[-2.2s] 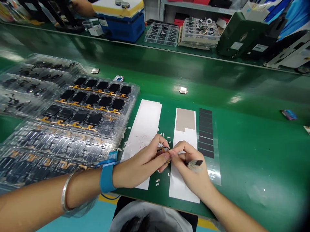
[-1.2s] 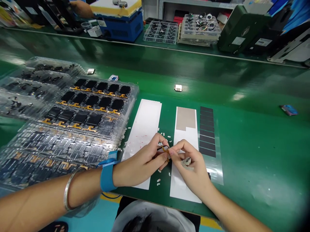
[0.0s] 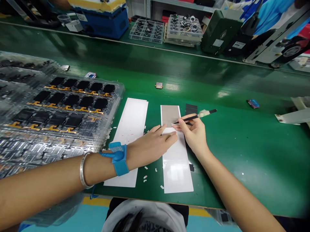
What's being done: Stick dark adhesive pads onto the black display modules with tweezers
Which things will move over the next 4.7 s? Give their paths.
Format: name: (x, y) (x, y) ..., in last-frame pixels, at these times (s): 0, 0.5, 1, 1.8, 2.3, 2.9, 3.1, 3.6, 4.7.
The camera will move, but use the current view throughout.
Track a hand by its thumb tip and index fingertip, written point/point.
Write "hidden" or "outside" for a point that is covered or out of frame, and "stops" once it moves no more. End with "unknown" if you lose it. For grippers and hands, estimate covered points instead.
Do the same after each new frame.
black tweezers with taped handle: (195, 117) (195, 118) (193, 118) (209, 169) (208, 173) (207, 172) (206, 169) (247, 179) (230, 173)
left hand: (165, 140)/(172, 142) (166, 142)/(171, 142) (168, 142)/(171, 141) (159, 151)/(164, 152) (160, 150)/(165, 156) (161, 150)/(164, 155) (162, 150)/(163, 155) (167, 159)/(162, 160) (177, 181)/(188, 182)
right hand: (178, 119)/(182, 119) (179, 119)/(182, 120) (177, 119)/(181, 120) (184, 159)/(191, 162) (185, 161)/(193, 164) (185, 160)/(192, 162) (184, 159)/(191, 162) (214, 162)/(223, 165) (208, 169)/(212, 169)

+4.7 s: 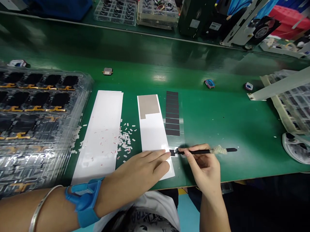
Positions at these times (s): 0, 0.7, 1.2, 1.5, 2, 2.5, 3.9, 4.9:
black tweezers with taped handle: (205, 151) (220, 154) (213, 169) (213, 165) (200, 170) (198, 166) (200, 166) (195, 167)
black display module with orange flex cable: hidden (156, 157) (149, 156) (150, 151) (143, 145) stops
left hand: (157, 168)/(169, 168) (162, 160)/(166, 162) (160, 157)/(168, 157) (159, 150)/(162, 159) (153, 148)/(162, 125) (152, 146)/(161, 124) (152, 145)/(163, 127) (151, 144)/(162, 125)
right hand: (187, 152)/(190, 151) (200, 148)/(205, 149) (179, 158)/(188, 160) (182, 154)/(192, 155) (167, 153)/(178, 157) (167, 151)/(177, 154) (169, 151)/(178, 154) (165, 151)/(171, 155)

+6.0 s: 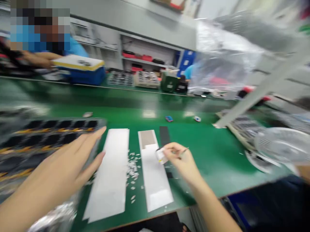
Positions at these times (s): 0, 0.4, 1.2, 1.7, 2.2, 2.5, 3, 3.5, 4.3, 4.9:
black tweezers with taped handle: (175, 152) (161, 113) (154, 111) (155, 168) (149, 180) (147, 184) (142, 166) (150, 150) (151, 156) (152, 155)
black display module with orange flex cable: (161, 155) (148, 120) (137, 117) stops
black display module with orange flex cable: hidden hidden (46, 155) (129, 168) (131, 170) (132, 171) (118, 158) (129, 165) stops
left hand: (103, 154)/(105, 131) (56, 153)/(54, 135) (42, 159)/(50, 152) (138, 164)/(137, 167) (139, 165)/(139, 170) (138, 169)/(139, 172) (124, 154)/(123, 155) (134, 164)/(133, 164) (132, 161)/(134, 163) (136, 162)/(134, 164)
right hand: (163, 150)/(162, 152) (153, 116)/(156, 117) (151, 112)/(150, 112) (144, 166)/(144, 158) (142, 167)/(138, 165) (142, 170)/(137, 168) (140, 169)/(137, 171) (135, 160)/(138, 164) (132, 164)/(137, 167) (134, 162)/(138, 167)

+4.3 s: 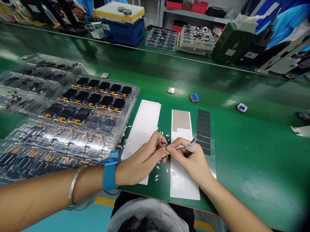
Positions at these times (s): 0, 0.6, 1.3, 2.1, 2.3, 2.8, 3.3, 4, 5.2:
black tweezers with taped handle: (190, 148) (192, 148) (192, 147) (202, 122) (201, 123) (202, 124) (201, 124) (236, 174) (231, 174)
black display module with orange flex cable: (162, 148) (163, 148) (163, 149) hidden hidden hidden hidden (181, 155) (180, 156)
left hand: (166, 145)/(167, 148) (170, 148)/(167, 149) (168, 151)/(167, 148) (177, 150)/(181, 155) (176, 153)/(178, 153) (175, 152)/(182, 146) (174, 152)/(182, 146) (183, 154)/(186, 157) (182, 148)/(184, 156)
right hand: (166, 149)/(168, 152) (168, 147)/(170, 153) (167, 148)/(170, 155) (188, 123)/(190, 124) (187, 124)/(189, 125) (187, 123)/(189, 124) (188, 123)/(190, 124) (212, 162)/(217, 165) (206, 162)/(212, 164)

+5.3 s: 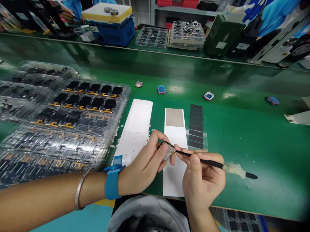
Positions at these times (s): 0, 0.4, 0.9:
black tweezers with taped handle: (215, 164) (212, 163) (245, 165)
right hand: (193, 154)/(197, 157) (192, 155)/(195, 156) (218, 155)/(223, 155)

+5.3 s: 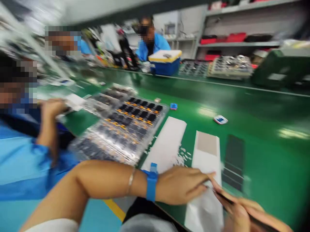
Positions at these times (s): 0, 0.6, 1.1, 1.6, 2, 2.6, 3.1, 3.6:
black tweezers with taped handle: hidden outside outside outside outside outside outside (251, 138)
black display module with orange flex cable: (207, 183) (205, 183) (204, 183) (204, 184) (204, 185) (201, 184) (210, 190) (233, 132)
left hand: (208, 191)/(218, 175) (207, 191)/(216, 171) (205, 188)/(215, 171) (205, 189)/(214, 171) (204, 189)/(214, 172) (200, 186)/(215, 175) (208, 189)/(212, 189) (152, 135)/(152, 131)

